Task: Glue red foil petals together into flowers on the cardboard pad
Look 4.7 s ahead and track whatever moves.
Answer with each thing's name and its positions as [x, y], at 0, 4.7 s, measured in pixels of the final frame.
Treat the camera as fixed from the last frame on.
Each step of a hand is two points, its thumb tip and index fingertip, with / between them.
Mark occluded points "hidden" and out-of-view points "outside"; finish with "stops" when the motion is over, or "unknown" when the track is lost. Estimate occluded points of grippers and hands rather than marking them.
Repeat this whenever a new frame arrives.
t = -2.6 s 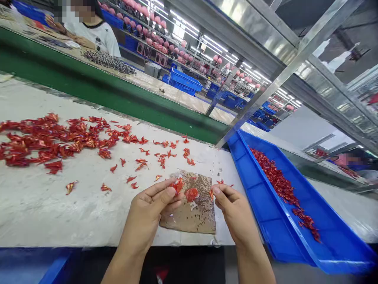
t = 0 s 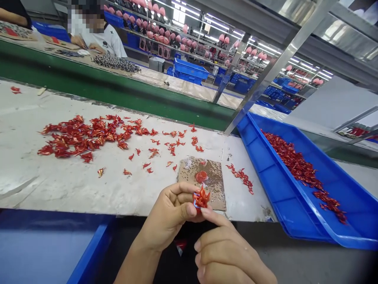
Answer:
left hand: [199, 209]/[197, 194] [110, 161]/[114, 157]
right hand: [205, 270]/[194, 282] [240, 178]/[234, 179]

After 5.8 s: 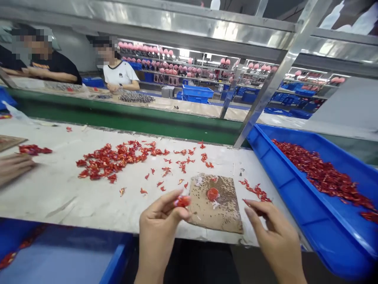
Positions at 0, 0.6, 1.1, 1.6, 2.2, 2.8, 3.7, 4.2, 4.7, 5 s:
left hand: [184, 202]/[179, 188] [229, 250]/[212, 226] [228, 235]/[226, 219] [208, 219]/[216, 209] [235, 235]/[228, 218] [237, 236]/[232, 214] [239, 244]/[238, 225] [236, 247]/[232, 225] [233, 232]/[233, 218] [232, 232]/[236, 220]
right hand: [248, 210]/[248, 203] [230, 232]/[215, 221] [231, 236]/[229, 241] [237, 241]/[237, 238] [238, 236]/[237, 241] [244, 235]/[241, 223] [245, 237]/[242, 220] [249, 228]/[246, 226] [239, 231]/[236, 224] [239, 227]/[238, 233]

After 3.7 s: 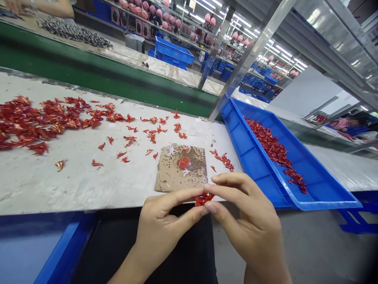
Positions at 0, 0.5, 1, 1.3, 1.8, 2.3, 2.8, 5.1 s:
left hand: [204, 207]/[205, 191] [201, 212]/[199, 192] [199, 198]/[201, 185] [198, 198]/[203, 187] [195, 193]/[202, 187] [191, 192]/[191, 184] [187, 190]/[187, 182] [62, 126]/[53, 126]
right hand: [211, 200]/[210, 186] [215, 193]/[212, 191] [205, 196]/[203, 191] [206, 192]/[204, 198] [203, 187]/[200, 195] [202, 187]/[201, 181] [192, 199]/[192, 192] unknown

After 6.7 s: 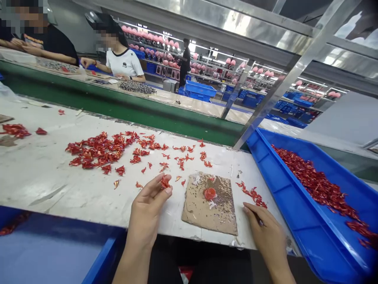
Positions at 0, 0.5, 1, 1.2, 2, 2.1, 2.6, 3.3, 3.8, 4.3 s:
left hand: [171, 188]/[162, 174] [177, 193]/[171, 179] [177, 195]/[179, 182] [184, 198]/[186, 188] [211, 227]/[213, 211] [212, 228]/[214, 213] [213, 232]/[215, 217] [213, 225]/[216, 213] [204, 213]/[211, 205] [200, 206]/[213, 205]
right hand: [246, 210]/[245, 205] [231, 209]/[232, 206] [242, 208]/[244, 206] [242, 207]/[244, 204] [216, 226]/[216, 226] [214, 228]/[217, 228] [216, 229]/[218, 233] [224, 225]/[224, 229] [215, 226]/[213, 223] [213, 226]/[211, 221]

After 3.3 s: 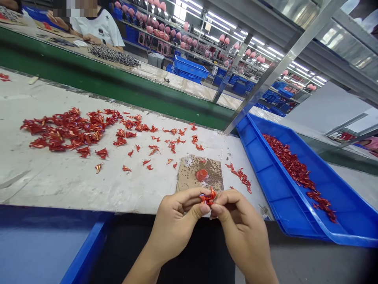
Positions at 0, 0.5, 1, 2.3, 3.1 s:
left hand: [208, 203]/[210, 192] [199, 192]/[206, 184] [194, 186]/[208, 184] [210, 204]/[213, 190] [211, 203]/[214, 193]
right hand: [218, 202]/[218, 205] [209, 204]/[208, 201] [208, 203]/[206, 199] [219, 203]/[218, 193] [221, 202]/[221, 197]

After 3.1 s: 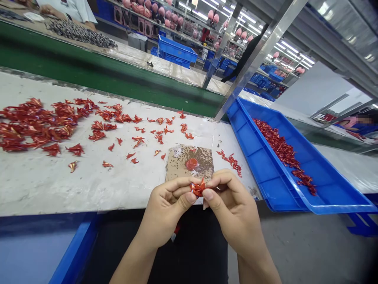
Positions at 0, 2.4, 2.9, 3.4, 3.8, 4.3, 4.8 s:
left hand: [198, 193]/[201, 182] [83, 130]/[73, 125] unknown

